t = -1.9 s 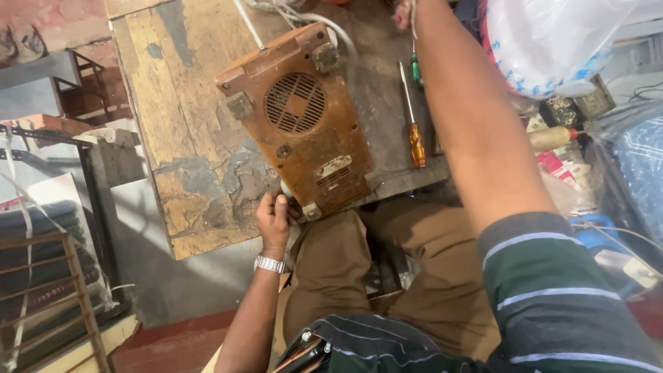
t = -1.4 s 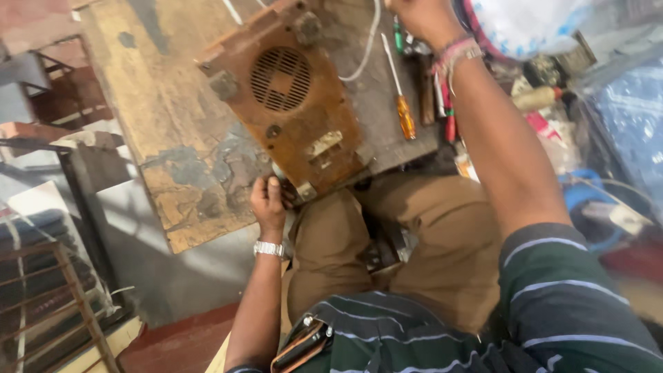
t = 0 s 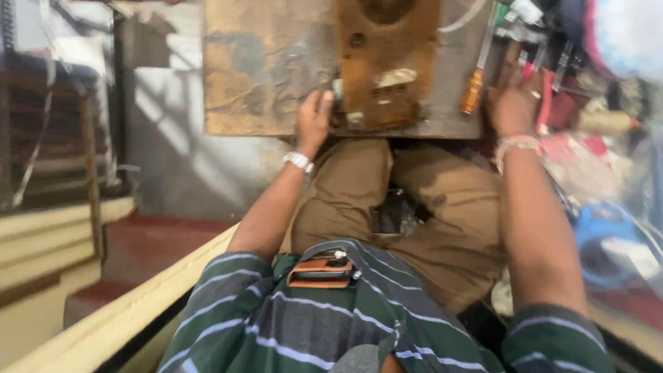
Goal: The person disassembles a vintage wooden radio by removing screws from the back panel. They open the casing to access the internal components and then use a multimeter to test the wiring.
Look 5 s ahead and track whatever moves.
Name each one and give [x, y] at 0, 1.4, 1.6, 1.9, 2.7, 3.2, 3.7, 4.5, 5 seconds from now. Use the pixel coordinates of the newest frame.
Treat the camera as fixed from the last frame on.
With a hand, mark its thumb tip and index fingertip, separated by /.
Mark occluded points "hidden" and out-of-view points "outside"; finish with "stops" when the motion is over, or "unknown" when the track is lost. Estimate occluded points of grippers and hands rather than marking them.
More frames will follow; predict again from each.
brown vintage radio: [385, 57] [332, 28] [330, 20] [330, 19] [331, 18] [334, 24] [355, 37] [371, 48] [375, 45]
container wrapped in white plastic bag: [627, 33] [522, 15] outside [495, 7] stops
black-handled screwdriver: hidden hidden hidden hidden hidden hidden hidden [646, 55] [532, 71]
left hand: [326, 95]/[329, 101] [300, 95]/[305, 107] [301, 94]/[308, 103] [300, 93]/[306, 103] [302, 91]/[309, 100] [304, 94]/[308, 104] [316, 100]/[319, 112] [318, 90]/[323, 98] [357, 70]/[328, 34]
right hand: [486, 91]/[513, 64] [543, 18]/[536, 17] outside [533, 29]/[540, 34] [530, 35]/[544, 31] unknown

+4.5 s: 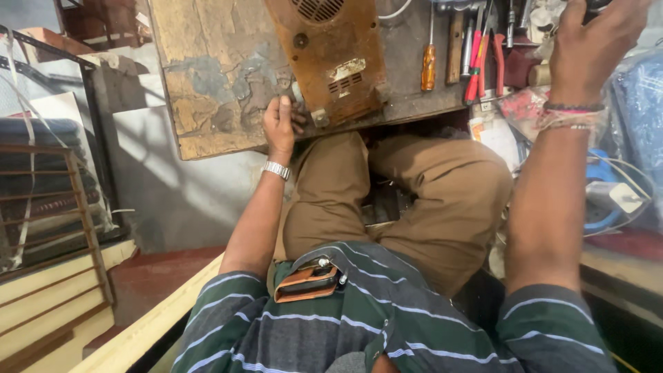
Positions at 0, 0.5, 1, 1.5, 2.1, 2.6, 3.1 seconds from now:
brown vintage radio: [329, 47] [331, 43] [338, 40] [338, 38] [336, 27] outside [341, 9]
black-handled screwdriver: [595, 6] [478, 41] outside [450, 1] outside outside outside
left hand: [285, 97]/[292, 105] [316, 71]/[283, 41] [318, 76]/[297, 45] [319, 75]/[297, 45] [313, 61]/[288, 34] [313, 38]/[286, 1] [312, 45]/[286, 14]
right hand: [576, 5]/outside [482, 46]/outside [488, 2]/outside [461, 16]/outside unknown

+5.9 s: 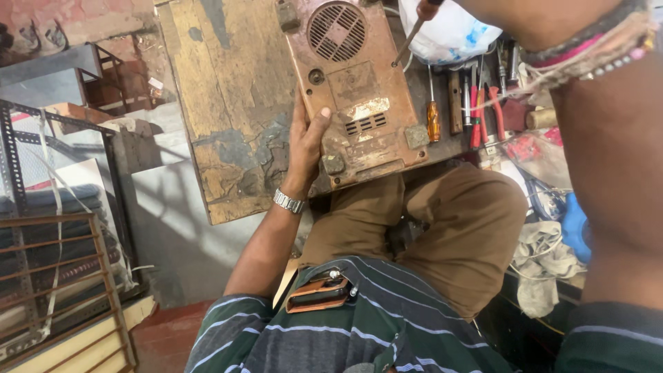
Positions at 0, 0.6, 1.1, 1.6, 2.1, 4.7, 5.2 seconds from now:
brown vintage radio: [354, 83] [356, 77] [355, 60] [353, 61] [352, 61] [368, 62] [355, 44]
black-handled screwdriver: hidden hidden [514, 73] [505, 80] [479, 81] [413, 75] [418, 102]
left hand: [326, 113]/[303, 82] [331, 106]/[302, 76] [326, 81]/[298, 58] [327, 83]/[297, 62] [326, 84]/[299, 61] [349, 74]/[310, 56] [346, 75]/[309, 57]

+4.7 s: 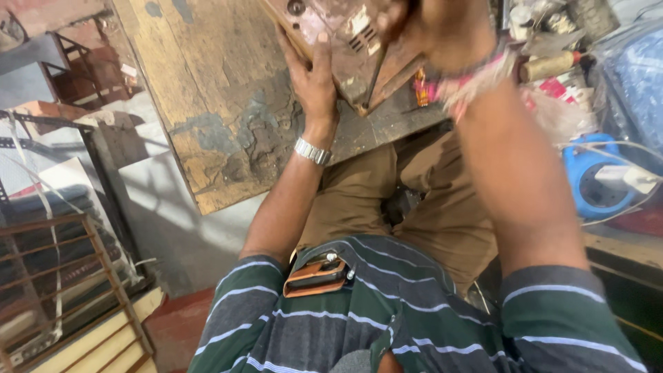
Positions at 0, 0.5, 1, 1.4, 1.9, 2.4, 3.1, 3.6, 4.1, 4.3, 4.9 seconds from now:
brown vintage radio: [342, 26] [326, 7] [324, 9] [324, 12] [323, 19] [322, 16] [327, 14] [324, 11] [330, 13] [327, 7] [329, 42]
black-handled screwdriver: [387, 36] [390, 70] [376, 51] [365, 35] [371, 54] [375, 68] [375, 70] [361, 53] [380, 42] outside [299, 4]
left hand: [323, 42]/[279, 26] [320, 44]/[278, 28] [319, 45]/[276, 30] [319, 51]/[277, 36] [319, 49]/[276, 34] [317, 49]/[274, 35] [319, 51]/[276, 37] [319, 51]/[276, 38] [321, 50]/[276, 38] [321, 49]/[275, 32] [308, 79]/[270, 41]
right hand: outside/[394, 0] [405, 22]/[384, 20] outside [317, 68]/[323, 32] [383, 46]/[357, 8] [356, 39]/outside [369, 31]/outside [361, 51]/outside [359, 27]/outside outside [304, 4]/outside

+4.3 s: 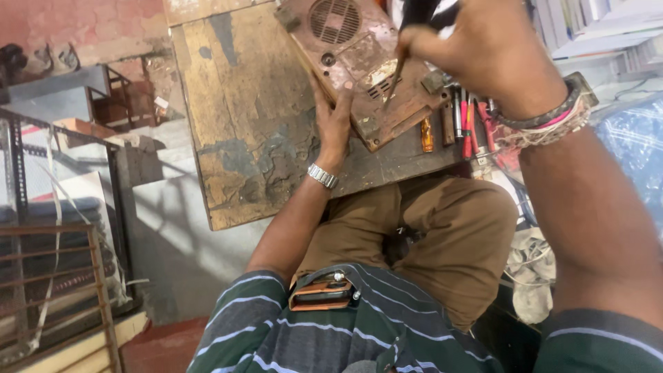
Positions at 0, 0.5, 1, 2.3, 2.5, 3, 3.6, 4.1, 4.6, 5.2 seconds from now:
brown vintage radio: [357, 57] [356, 85] [353, 90] [355, 102] [360, 126] [356, 109] [360, 106] [357, 99] [358, 107] [356, 97]
black-handled screwdriver: [406, 44] [351, 49] [339, 67] [319, 88] [319, 90] [319, 93] [316, 78] [326, 86] [320, 95] [326, 92]
left hand: [349, 89]/[310, 72] [335, 113]/[305, 79] [335, 117]/[305, 83] [336, 125]/[306, 92] stops
right hand: [402, 40]/[408, 14] [353, 50]/[360, 24] [344, 71]/[333, 34] [294, 62]/[319, 33] [303, 91]/[297, 60] [303, 80]/[303, 37] [306, 76]/[299, 54] [311, 63]/[309, 29] [309, 63]/[311, 39] [326, 69]/[332, 27]

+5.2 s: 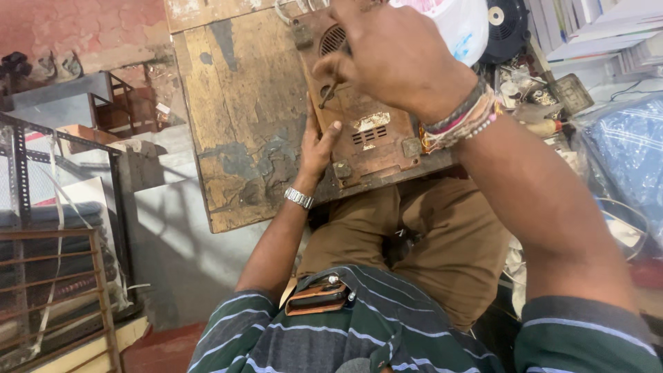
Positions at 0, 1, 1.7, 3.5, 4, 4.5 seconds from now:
black-handled screwdriver: [329, 93] [473, 36] [450, 24] [455, 33] [454, 44] [453, 55]
left hand: [337, 124]/[308, 94] [352, 141]/[323, 107] [349, 141]/[326, 110] [352, 141]/[324, 108] [352, 140]/[332, 110] [355, 139]/[327, 105]
right hand: [329, 71]/[335, 29] [479, 48]/[500, 30] [443, 34]/[481, 16] [449, 46]/[467, 38] unknown

